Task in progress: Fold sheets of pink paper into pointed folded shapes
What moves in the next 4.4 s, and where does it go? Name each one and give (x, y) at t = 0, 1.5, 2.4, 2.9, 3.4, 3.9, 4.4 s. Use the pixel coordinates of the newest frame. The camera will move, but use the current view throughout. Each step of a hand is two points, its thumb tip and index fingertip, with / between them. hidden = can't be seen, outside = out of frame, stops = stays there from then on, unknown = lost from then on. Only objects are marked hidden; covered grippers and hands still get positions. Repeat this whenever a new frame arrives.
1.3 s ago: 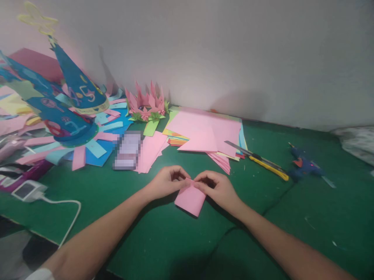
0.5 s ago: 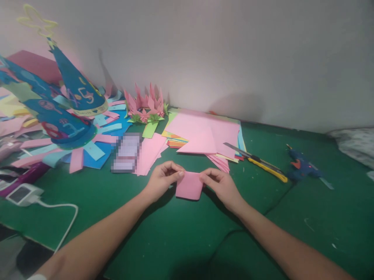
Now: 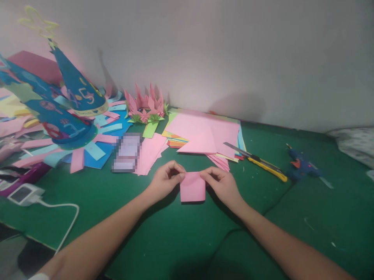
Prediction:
pink paper square: (193, 187) (185, 174) (188, 171) (197, 174) (196, 184) (196, 183) (195, 188)
left hand: (186, 175)/(182, 175) (181, 163)/(183, 163) (189, 179)/(183, 155) (188, 179)/(190, 175) (194, 183)/(191, 165) (181, 178)/(178, 150) (193, 195)/(197, 181)
right hand: (201, 173)/(201, 180) (198, 179)/(199, 163) (200, 174)/(200, 177) (207, 170)/(212, 177) (209, 175)/(204, 169) (209, 170)/(214, 151) (206, 170)/(201, 168)

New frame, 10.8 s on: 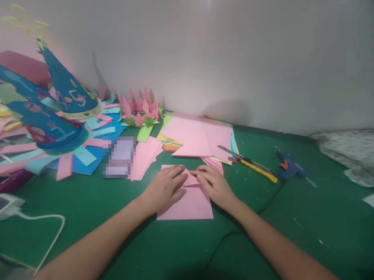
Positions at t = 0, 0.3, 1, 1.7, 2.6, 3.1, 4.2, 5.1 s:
left hand: (184, 189)/(189, 177) (184, 190)/(187, 180) (187, 192)/(186, 181) (184, 183)/(186, 181) (183, 185)/(188, 179) (175, 172)/(174, 156) (180, 184)/(185, 184) (182, 188)/(185, 190)
right hand: (199, 176)/(190, 173) (195, 181)/(186, 175) (195, 181)/(184, 172) (195, 181)/(184, 171) (206, 181)/(194, 179) (201, 189)/(185, 180) stops

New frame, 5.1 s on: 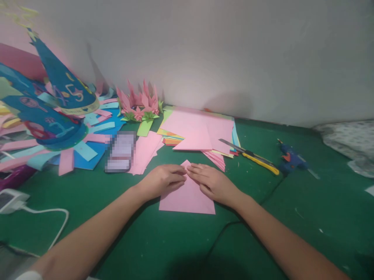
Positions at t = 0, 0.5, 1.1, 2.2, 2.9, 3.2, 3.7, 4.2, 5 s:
left hand: (184, 182)/(186, 183) (185, 180)/(186, 182) (185, 182)/(184, 181) (182, 182)/(185, 182) (175, 176)/(162, 185) (178, 172)/(177, 176) (180, 174)/(188, 168) (175, 178)/(189, 172) (181, 175)/(191, 169)
right hand: (201, 181)/(186, 174) (196, 181)/(184, 176) (195, 181)/(184, 175) (196, 181)/(184, 176) (196, 181)/(183, 177) (196, 182)/(183, 177) (191, 181)/(191, 171) (204, 167)/(200, 164) (200, 172)/(195, 173)

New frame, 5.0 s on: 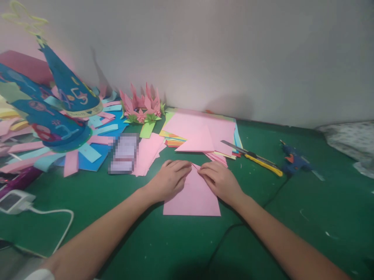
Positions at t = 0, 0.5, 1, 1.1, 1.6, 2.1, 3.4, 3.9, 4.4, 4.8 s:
right hand: (203, 173)/(198, 174) (202, 174)/(196, 174) (202, 174)/(196, 175) (202, 174)/(196, 175) (202, 174)/(196, 176) (206, 176)/(208, 184) (205, 171)/(199, 174) (203, 173)/(201, 164) (203, 174)/(198, 163) (196, 181)/(195, 179)

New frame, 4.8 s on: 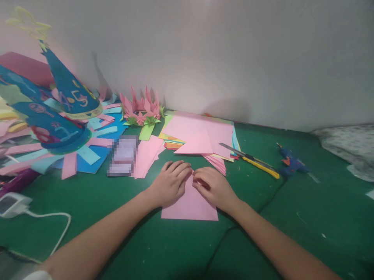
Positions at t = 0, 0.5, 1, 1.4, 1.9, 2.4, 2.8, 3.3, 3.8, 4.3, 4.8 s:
left hand: (183, 180)/(192, 172) (184, 180)/(193, 173) (182, 181)/(194, 177) (178, 173)/(182, 164) (177, 171)/(178, 167) (177, 171)/(175, 167) (177, 172)/(177, 175) (178, 176)/(181, 181) (178, 178)/(184, 182) (177, 179)/(184, 183) (178, 182)/(183, 184)
right hand: (195, 183)/(193, 182) (194, 184)/(199, 191) (197, 177)/(192, 174) (200, 181)/(194, 179) (199, 183)/(195, 186) (201, 182)/(194, 183) (200, 182)/(188, 175) stops

